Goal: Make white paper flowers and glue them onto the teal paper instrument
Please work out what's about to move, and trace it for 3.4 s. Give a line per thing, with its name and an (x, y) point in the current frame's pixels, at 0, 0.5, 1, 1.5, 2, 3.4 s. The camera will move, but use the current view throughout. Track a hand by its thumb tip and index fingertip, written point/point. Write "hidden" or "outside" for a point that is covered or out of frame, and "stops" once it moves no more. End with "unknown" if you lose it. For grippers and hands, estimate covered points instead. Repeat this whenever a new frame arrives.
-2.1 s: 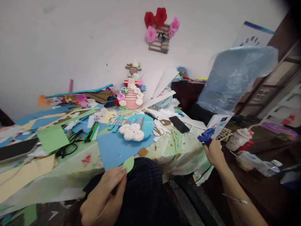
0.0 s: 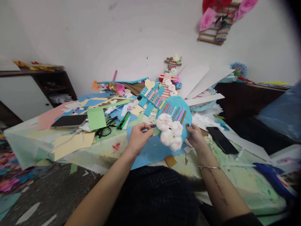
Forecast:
small green paper leaf: (156, 131) (157, 131) (157, 131) hidden hidden (143, 122)
left hand: (154, 131)/(152, 133) (155, 131)/(155, 132) (156, 131)/(154, 132) (158, 132)/(155, 132) (156, 121)/(150, 118) (150, 107)/(152, 100)

